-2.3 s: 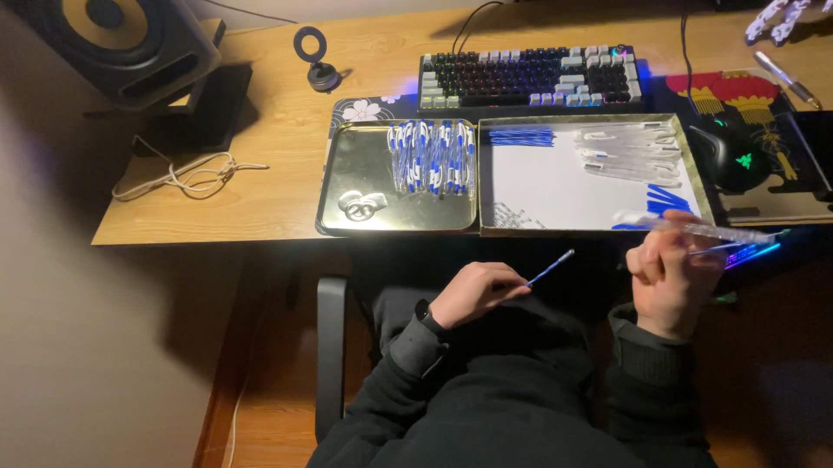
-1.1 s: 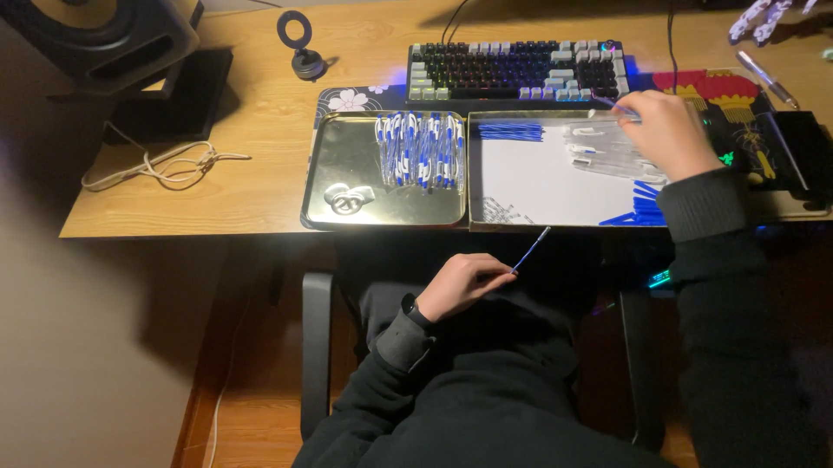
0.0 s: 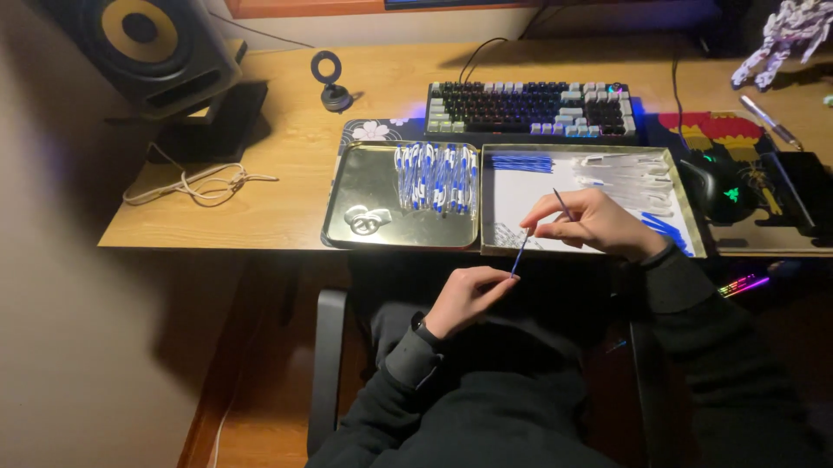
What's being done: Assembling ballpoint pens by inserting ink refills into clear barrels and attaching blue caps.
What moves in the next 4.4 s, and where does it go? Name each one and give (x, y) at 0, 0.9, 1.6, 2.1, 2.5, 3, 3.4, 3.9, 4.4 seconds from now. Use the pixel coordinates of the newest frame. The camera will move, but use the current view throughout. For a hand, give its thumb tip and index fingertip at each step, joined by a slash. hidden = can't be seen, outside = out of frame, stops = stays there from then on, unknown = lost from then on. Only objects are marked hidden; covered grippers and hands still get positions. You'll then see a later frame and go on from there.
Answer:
thin blue ink refill: (565, 207) (511, 204) (513, 222) (513, 175) (508, 173) (528, 194) (548, 213) (580, 245) (593, 240)
blue ink refill: (521, 254) (521, 255) (518, 194) (517, 165) (510, 163) (511, 164) (515, 168) (515, 168) hidden
left hand: (513, 284)/(517, 280) (513, 290)/(517, 286) (500, 269)/(509, 255) (500, 272)/(513, 261) (498, 271)/(511, 261) (498, 271)/(511, 264) (489, 267)/(501, 258) (485, 264)/(497, 256) (421, 197)/(423, 185)
right hand: (535, 231)/(525, 226) (500, 221)/(499, 217) (488, 228)/(484, 219) (521, 186)/(523, 185) (514, 171)/(516, 173) (513, 167)/(516, 162) (522, 174)/(527, 174) (579, 230)/(558, 231) (580, 229)/(561, 233)

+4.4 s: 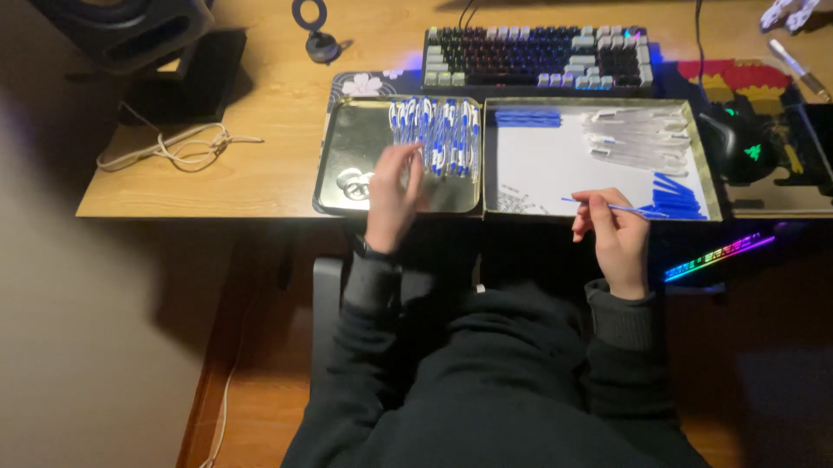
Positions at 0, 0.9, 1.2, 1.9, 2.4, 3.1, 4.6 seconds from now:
thin blue ink refill: (609, 207) (618, 211) (616, 213) (620, 217) (571, 237) (554, 258) (561, 248)
clear ballpoint pen with white clip: (394, 131) (383, 139) (373, 148) (555, 235) (526, 242) (502, 233) (518, 245)
blue pen clicker cap: hidden hidden hidden hidden hidden (483, 203) (528, 237)
left hand: (422, 161)/(424, 148) (379, 162)/(373, 147) (367, 164)/(365, 155) (523, 266)/(530, 240) (513, 247)/(526, 237) (500, 229)/(498, 218) (519, 256)/(512, 244)
right hand: (596, 194)/(575, 199) (600, 197)/(577, 204) (598, 199)/(574, 205) (604, 203)/(574, 207) (546, 224)/(525, 219) (517, 238)/(505, 230) (517, 243)/(517, 233)

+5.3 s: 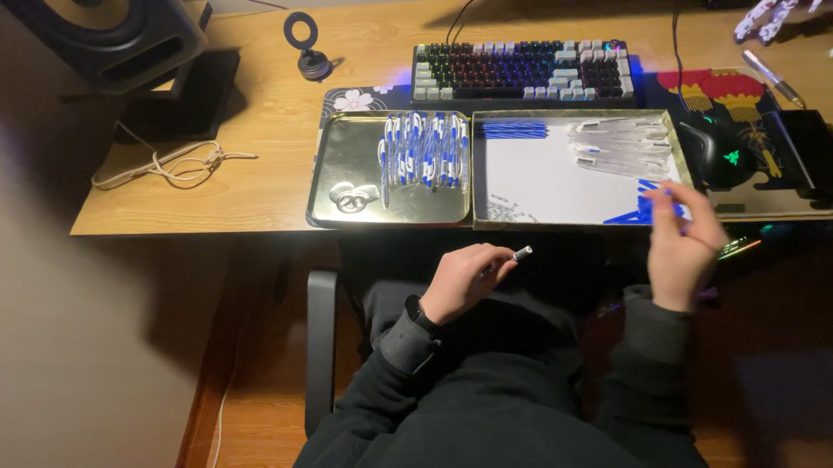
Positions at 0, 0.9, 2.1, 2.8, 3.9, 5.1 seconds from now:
thin blue ink refill: hidden (689, 220) hidden (615, 237) (673, 96) (558, 146)
clear ballpoint pen with white clip: (510, 259) (510, 259) (498, 249) (550, 248) (655, 106) hidden
left hand: (514, 265)/(512, 260) (513, 266)/(510, 260) (502, 257)/(500, 235) (516, 267)/(521, 260) (506, 258)/(517, 259) (499, 248)/(510, 248)
right hand: (657, 194)/(658, 187) (664, 209)/(660, 200) (590, 228)/(582, 222) (568, 237)/(568, 226) (650, 101)/(645, 99) (521, 155)/(510, 151)

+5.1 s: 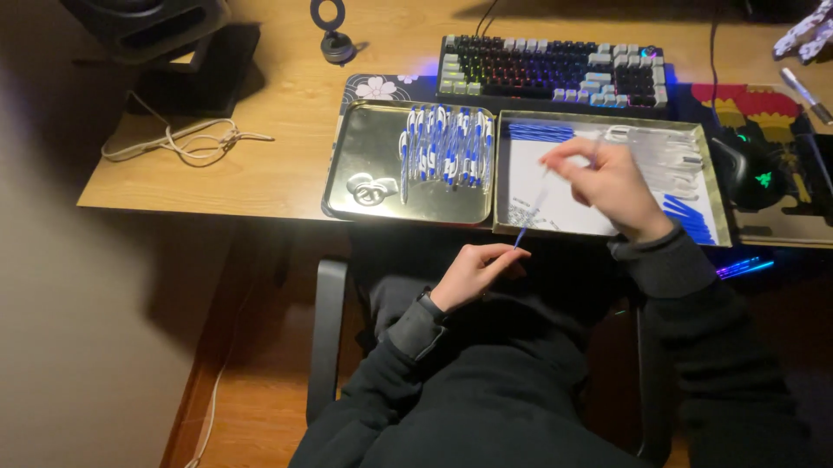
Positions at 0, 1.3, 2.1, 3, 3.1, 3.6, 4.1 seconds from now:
thin blue ink refill: (592, 153) (552, 150) (522, 146) (530, 127) (533, 134) (694, 219) (676, 226)
blue ink refill: (525, 229) (538, 140) (521, 135) (532, 141) (533, 141) (542, 145) (542, 145)
left hand: (519, 253)/(530, 254) (510, 244)/(527, 247) (525, 259)/(541, 262) (522, 266)/(539, 263) (508, 251)/(525, 247) (433, 204)/(434, 183) (416, 199)/(416, 198)
right hand: (552, 160)/(541, 155) (550, 157)/(547, 149) (528, 148)/(532, 146) (521, 131)/(523, 129) (524, 135)/(524, 143) (688, 207)/(647, 207) (668, 210)/(630, 215)

